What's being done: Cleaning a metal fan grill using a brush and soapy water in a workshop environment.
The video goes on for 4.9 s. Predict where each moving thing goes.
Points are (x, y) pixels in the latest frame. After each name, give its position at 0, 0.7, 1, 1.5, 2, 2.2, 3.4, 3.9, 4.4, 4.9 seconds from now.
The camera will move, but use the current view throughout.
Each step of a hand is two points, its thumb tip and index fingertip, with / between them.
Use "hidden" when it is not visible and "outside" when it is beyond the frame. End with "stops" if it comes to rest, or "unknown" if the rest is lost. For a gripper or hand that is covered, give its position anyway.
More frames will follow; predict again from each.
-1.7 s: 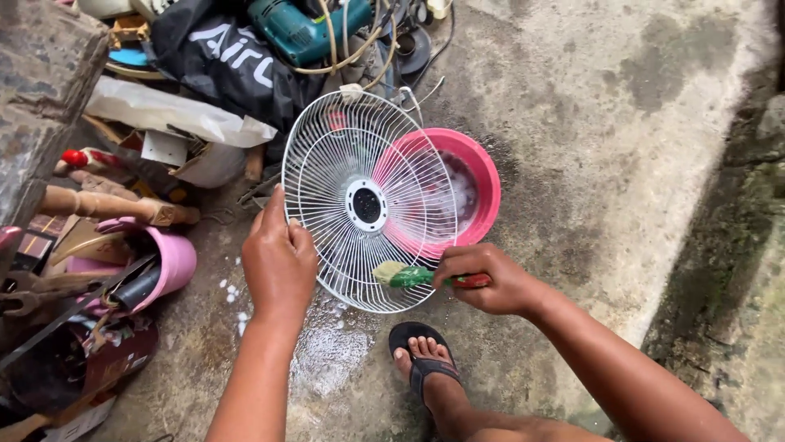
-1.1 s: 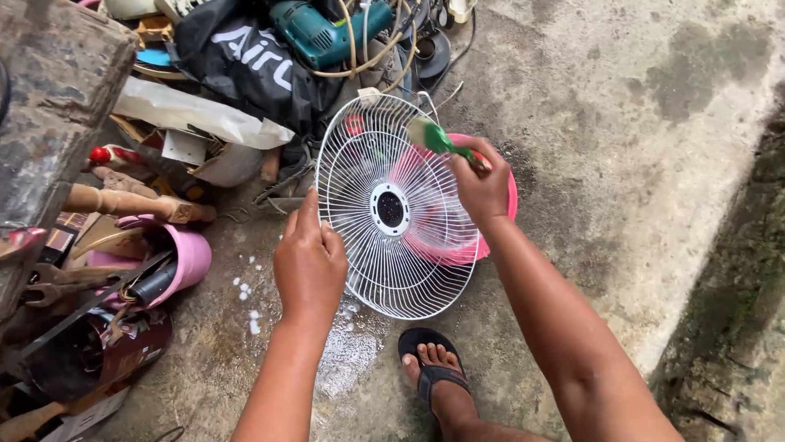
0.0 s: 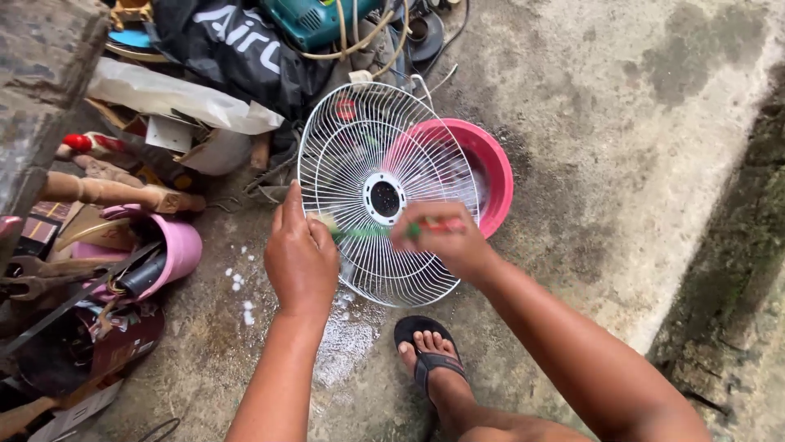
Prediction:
white metal fan grill: (385, 198) (387, 199) (385, 196) (399, 195) (397, 198) (402, 201) (398, 209) (398, 208) (398, 211) (402, 220)
green paintbrush with red-tipped handle: (383, 230) (418, 115) (414, 264) (457, 146) (450, 258) (468, 176) (405, 203) (392, 254) (394, 184) (462, 172)
left hand: (309, 223)/(298, 189) (308, 227)/(301, 192) (309, 223)/(299, 188) (319, 226)/(312, 189) (311, 236)/(303, 199) (318, 246)/(306, 214) (319, 261)/(305, 228) (320, 261)/(306, 228) (323, 271)/(306, 241) (327, 286)/(311, 254)
right hand: (406, 244)/(395, 231) (419, 135)/(410, 120) (441, 245)/(429, 239) (450, 153)/(448, 147) (467, 257)/(458, 244) (472, 186)/(466, 177) (418, 233)/(404, 227) (410, 268)/(401, 260) (398, 210)/(394, 203) (453, 179)/(449, 175)

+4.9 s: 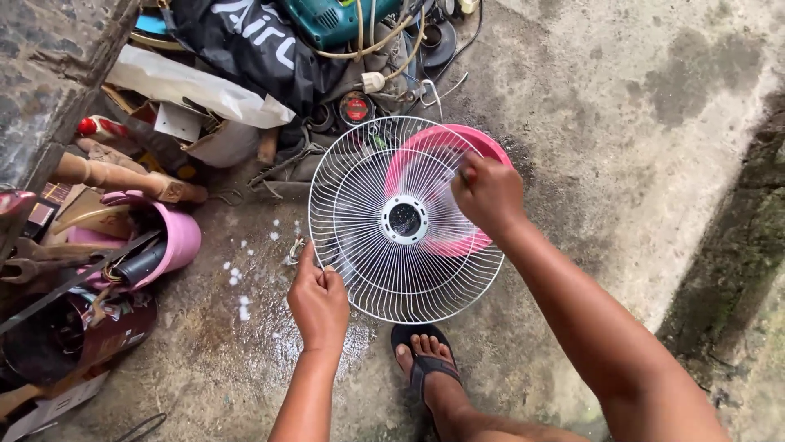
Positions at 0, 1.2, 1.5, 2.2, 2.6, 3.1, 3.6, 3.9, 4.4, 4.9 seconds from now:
white metal fan grill: (406, 220) (405, 219) (409, 213) (437, 214) (442, 213) (450, 129) (411, 218) (393, 189) (402, 199) (410, 221)
green paintbrush with red-tipped handle: (467, 176) (426, 239) (433, 235) (466, 198) (589, 135) (748, 124) (514, 192) (446, 139) (420, 234) (403, 186)
left hand: (328, 281)/(313, 248) (333, 275)/(318, 248) (341, 277)/(322, 249) (357, 303)/(379, 279) (375, 274)/(386, 270) (321, 185)/(328, 188) (324, 249)/(332, 250) (324, 246)/(331, 251) (318, 246)/(330, 247) (320, 255)/(330, 253)
right hand: (458, 182)/(454, 178) (449, 247)/(433, 238) (453, 240)/(438, 229) (474, 210)/(464, 205) (592, 157)/(598, 144) (765, 185)/(778, 160) (520, 198)/(516, 190) (451, 162)/(442, 155) (435, 237)/(427, 229) (417, 160)/(408, 160)

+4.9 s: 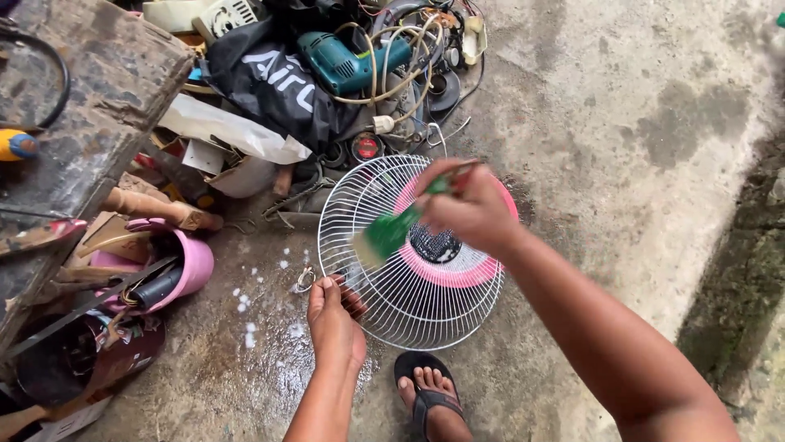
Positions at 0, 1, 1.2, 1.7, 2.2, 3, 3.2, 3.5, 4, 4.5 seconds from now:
white metal fan grill: (416, 249) (400, 234) (403, 243) (400, 235) (394, 239) (404, 256) (409, 260) (410, 268) stops
green paintbrush with red-tipped handle: (411, 217) (534, 273) (463, 306) (486, 289) (507, 286) (503, 221) (519, 183) (498, 170) (414, 171) (541, 205)
left hand: (329, 280)/(339, 279) (310, 267)/(326, 264) (315, 270)/(329, 266) (312, 272)/(326, 267) (305, 281)/(319, 276) (318, 289)/(330, 284) (320, 292)/(331, 285) (319, 293)/(330, 288) (322, 291)/(335, 287) (321, 290)/(335, 284)
right hand: (425, 194)/(416, 193) (540, 277)/(534, 274) (486, 305)/(478, 298) (506, 294)/(501, 291) (528, 288)/(523, 285) (519, 214)/(518, 212) (521, 184)/(519, 180) (500, 168)/(497, 168) (428, 152)/(428, 153) (550, 199)/(542, 197)

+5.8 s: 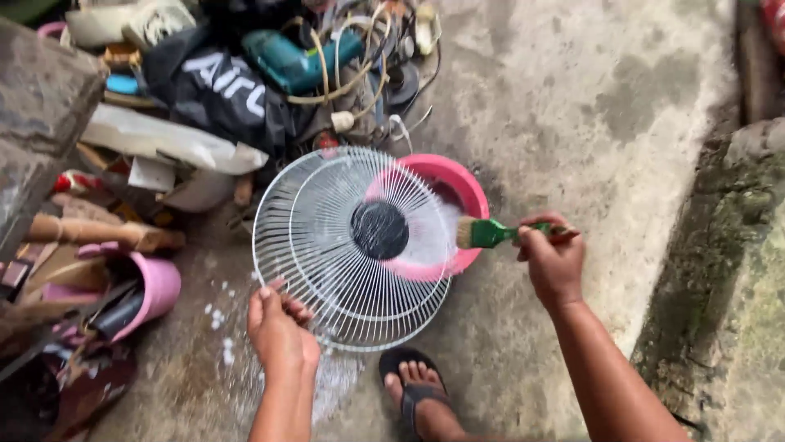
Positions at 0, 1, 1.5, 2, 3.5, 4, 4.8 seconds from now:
white metal fan grill: (359, 246) (361, 245) (373, 251) (376, 250) (363, 255) (367, 251) (373, 254)
green paintbrush with red-tipped handle: (509, 233) (397, 238) (482, 223) (425, 308) (476, 271) (469, 248) (444, 187)
left hand: (268, 294)/(280, 286) (275, 290)/(288, 282) (284, 295)/(295, 288) (286, 294)/(300, 285) (275, 297)/(288, 286) (279, 298)/(290, 287) (284, 295)/(299, 284)
right hand: (523, 234)/(518, 232) (418, 255)/(403, 258) (478, 236)/(481, 231) (461, 320)/(441, 323) (491, 265)/(492, 265) (491, 241)/(494, 244) (445, 185)/(446, 186)

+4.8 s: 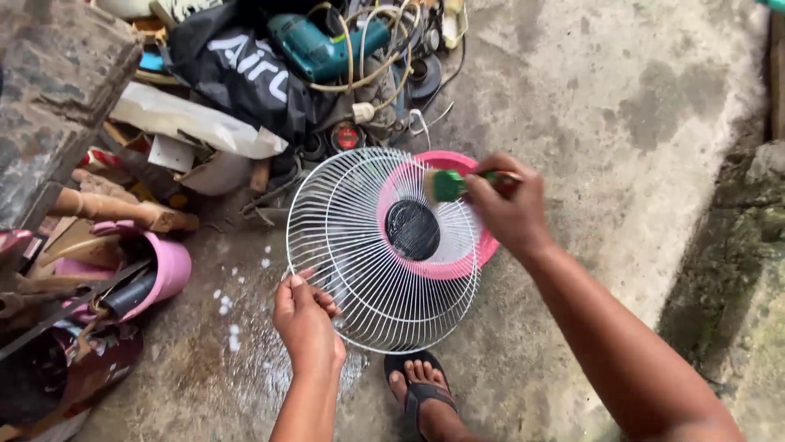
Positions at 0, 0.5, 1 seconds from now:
white metal fan grill: (389, 247) (375, 245) (292, 284)
green paintbrush with red-tipped handle: (466, 184) (492, 234) (488, 224)
left hand: (298, 282)/(313, 271) (283, 282)/(295, 273) (169, 353)/(184, 344)
right hand: (467, 182)/(469, 184) (499, 233)/(499, 237) (495, 226)/(498, 223)

